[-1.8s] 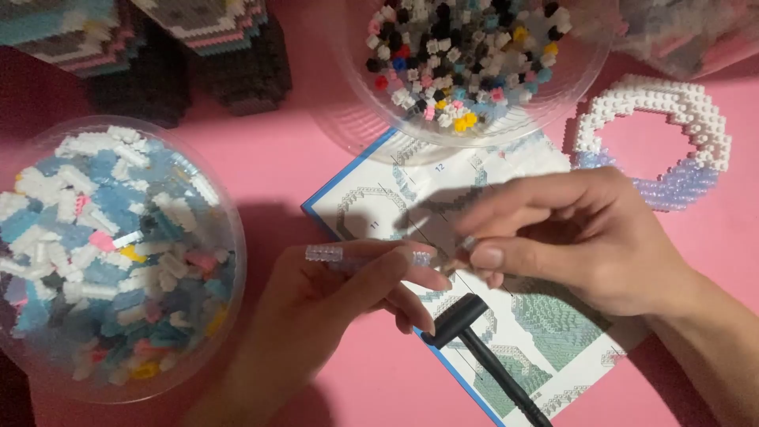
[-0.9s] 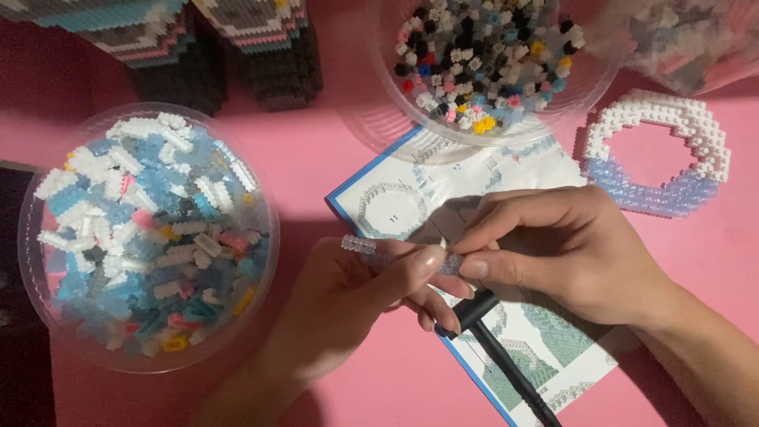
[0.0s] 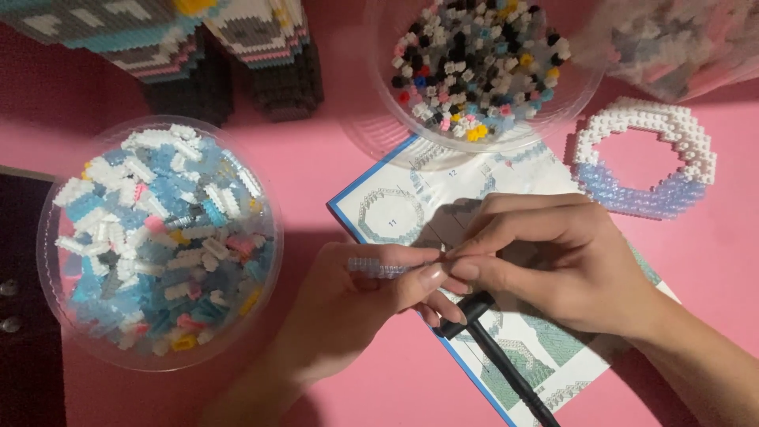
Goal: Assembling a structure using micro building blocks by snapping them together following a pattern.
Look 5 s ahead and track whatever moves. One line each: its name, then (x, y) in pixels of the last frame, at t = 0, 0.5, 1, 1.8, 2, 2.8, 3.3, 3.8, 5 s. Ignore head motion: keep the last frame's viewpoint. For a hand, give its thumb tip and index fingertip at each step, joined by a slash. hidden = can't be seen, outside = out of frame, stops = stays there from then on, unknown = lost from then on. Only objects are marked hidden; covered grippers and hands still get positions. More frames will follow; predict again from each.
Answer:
translucent blue brick strip: (396, 269) (391, 257) (398, 255) (406, 259) (405, 261) (406, 260) (413, 262) (415, 264) (382, 252)
tiny translucent blue brick: (447, 266) (443, 258) (453, 253) (458, 277) (458, 276) (458, 274) (457, 273) (455, 273) (436, 255)
left hand: (439, 270)/(459, 269) (436, 258)/(452, 269) (436, 256)/(468, 262) (444, 265)/(462, 307) (443, 262)/(463, 307) (444, 262)/(461, 309) (445, 261)/(462, 309) (449, 268)/(464, 307) (435, 260)/(443, 279)
right hand: (463, 264)/(459, 271) (461, 269)/(436, 245) (468, 256)/(456, 245) (475, 268)/(460, 267) (475, 269)/(459, 266) (471, 271)/(458, 268) (469, 270)/(458, 266) (464, 272)/(457, 271) (494, 252)/(450, 226)

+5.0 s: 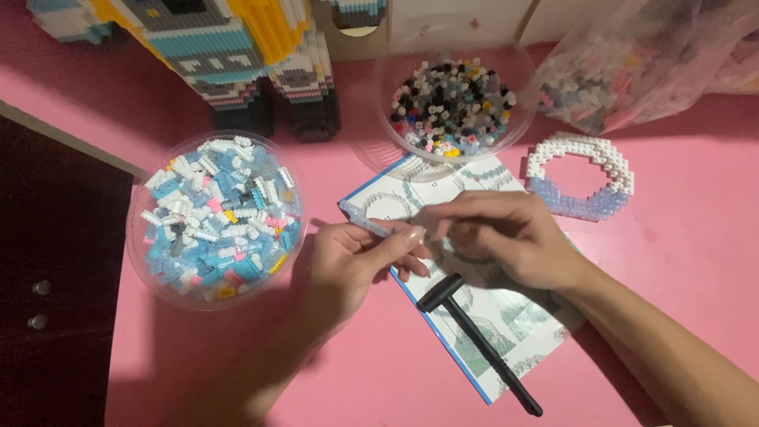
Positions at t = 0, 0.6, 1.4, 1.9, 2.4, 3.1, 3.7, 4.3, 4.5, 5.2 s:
translucent blue brick strip: (378, 228) (371, 219) (396, 234) (383, 224) (385, 227) (398, 229) (438, 210) (425, 235) stops
tiny translucent blue brick: (417, 231) (407, 215) (437, 224) (423, 213) (424, 215) (434, 217) (467, 206) hidden hidden hidden
left hand: (416, 233)/(423, 251) (399, 205)/(428, 229) (408, 223)/(425, 229) (400, 215)/(413, 219) (403, 219)/(416, 223) (409, 219)/(431, 243) (382, 218)/(399, 263) (417, 259)/(417, 296) (412, 256)/(412, 296) (416, 263)/(412, 300)
right hand: (459, 230)/(427, 209) (469, 200)/(458, 190) (441, 243)/(434, 212) (465, 199)/(455, 193) (465, 201)/(454, 193) (436, 253)/(432, 194) (455, 220)/(457, 205) (435, 247)/(428, 218) (390, 228)/(388, 214) (269, 223)/(287, 219)

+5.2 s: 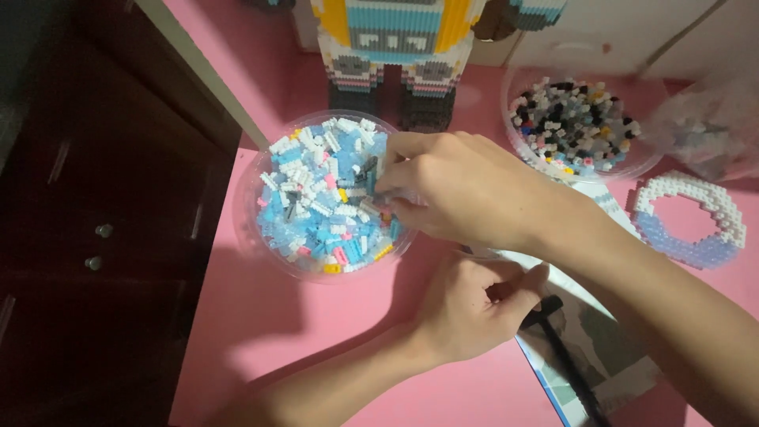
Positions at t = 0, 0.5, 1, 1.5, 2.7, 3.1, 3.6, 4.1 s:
long white brick: hidden hidden hidden (548, 212) (614, 227) (599, 237) stops
small translucent blue brick: hidden hidden hidden (525, 220) (529, 229) (536, 244) (536, 252) (528, 251)
left hand: (543, 274)/(526, 311) (546, 270)/(498, 310) (538, 266)/(525, 309) (513, 234)/(530, 243) (533, 232)/(529, 244) (538, 251)/(539, 243) (536, 255)/(540, 251) (531, 256)/(526, 250)
right hand: (390, 207)/(405, 207) (344, 177)/(340, 176) (345, 186)/(366, 183) (536, 224)/(525, 223) (610, 239)/(611, 223) (598, 236)/(603, 224) (601, 237)/(595, 224) (593, 244)/(588, 238)

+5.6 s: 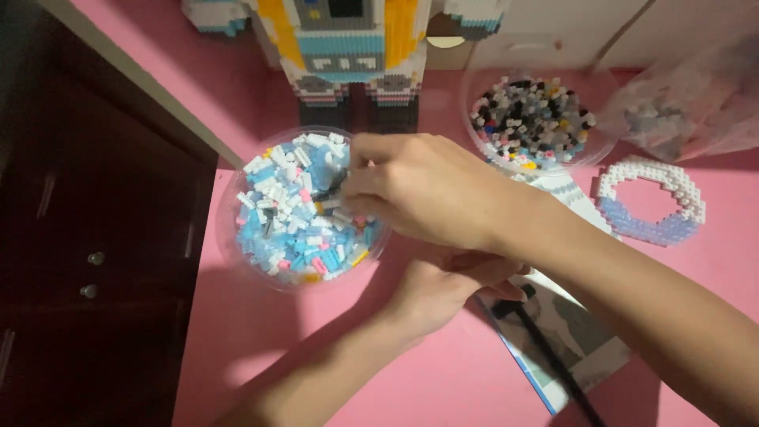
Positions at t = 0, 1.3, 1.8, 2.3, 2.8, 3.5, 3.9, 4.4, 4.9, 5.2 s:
small translucent blue brick: hidden (372, 178) (530, 247) (522, 241) (516, 241) (520, 246) (517, 250) stops
left hand: (512, 265)/(515, 249) (512, 262)/(523, 252) (510, 251)/(517, 244) (511, 248)/(518, 253) (505, 244)/(510, 244) (502, 252)/(511, 244) (502, 256)/(509, 250) (502, 256)/(503, 259) stops
right hand: (349, 202)/(364, 209) (382, 180)/(370, 182) (541, 248)/(532, 255) (526, 252)/(516, 237) (526, 240)/(516, 249) (532, 242)/(522, 259) (530, 246)/(518, 257) stops

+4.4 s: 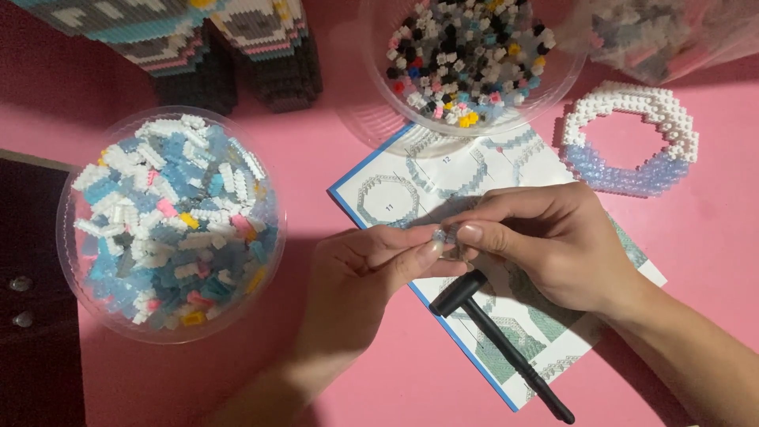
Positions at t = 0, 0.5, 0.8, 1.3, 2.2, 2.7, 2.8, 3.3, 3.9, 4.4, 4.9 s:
left hand: (433, 246)/(435, 248) (433, 245)/(436, 249) (430, 244)/(429, 254) (432, 245)/(439, 244) (436, 235)/(440, 225) (432, 233)/(447, 237) (431, 233)/(445, 229) (435, 238)/(435, 230) (435, 239)/(441, 229) (431, 234)/(451, 243) (427, 239)/(445, 255)
right hand: (464, 232)/(450, 233) (462, 232)/(455, 242) (463, 231)/(453, 238) (462, 233)/(453, 241) (451, 235)/(446, 243) (446, 237)/(444, 244) (447, 237)/(445, 244) (452, 239)/(449, 241) (453, 240)/(448, 243) (452, 238)/(448, 241) (461, 233)/(449, 234)

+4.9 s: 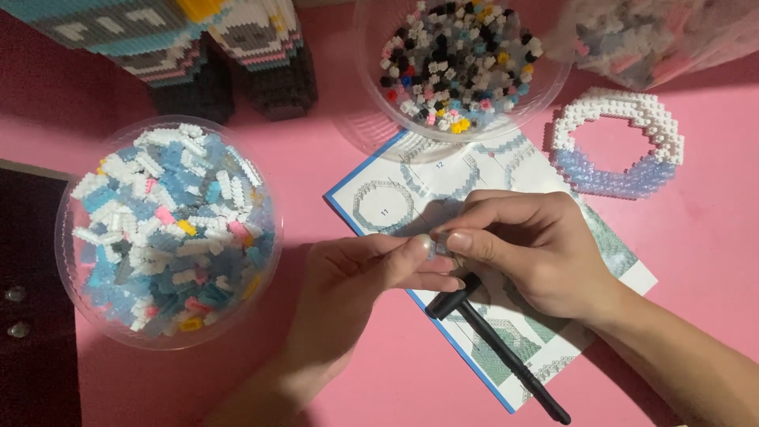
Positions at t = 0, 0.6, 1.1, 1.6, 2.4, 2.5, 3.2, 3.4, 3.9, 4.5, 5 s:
small translucent blue brick: (431, 248) (433, 249) (432, 252) (431, 253) (435, 249) (434, 249) (434, 251) (437, 250) (448, 275) (450, 279) (466, 297)
small translucent blue brick: (441, 247) (442, 248) (440, 249) (438, 249) (441, 248) (441, 248) (440, 249) (444, 247) (452, 267) (456, 272) (472, 291)
left hand: (421, 243)/(439, 259) (424, 247)/(441, 263) (428, 246)/(442, 272) (429, 248)/(446, 261) (433, 249)/(447, 265) (431, 249)/(450, 259) (431, 250)/(449, 267) (448, 264)/(451, 270) (453, 291)/(461, 293) (458, 293)/(462, 301) (469, 315)/(473, 316)
right hand: (455, 237)/(442, 238) (454, 240)/(442, 245) (453, 244)/(446, 249) (444, 244)/(446, 254) (452, 246)/(442, 249) (452, 246)/(445, 252) (447, 243)/(451, 258) (453, 241)/(451, 252) (459, 277)/(451, 274) (459, 283)/(454, 277) (479, 302)/(473, 296)

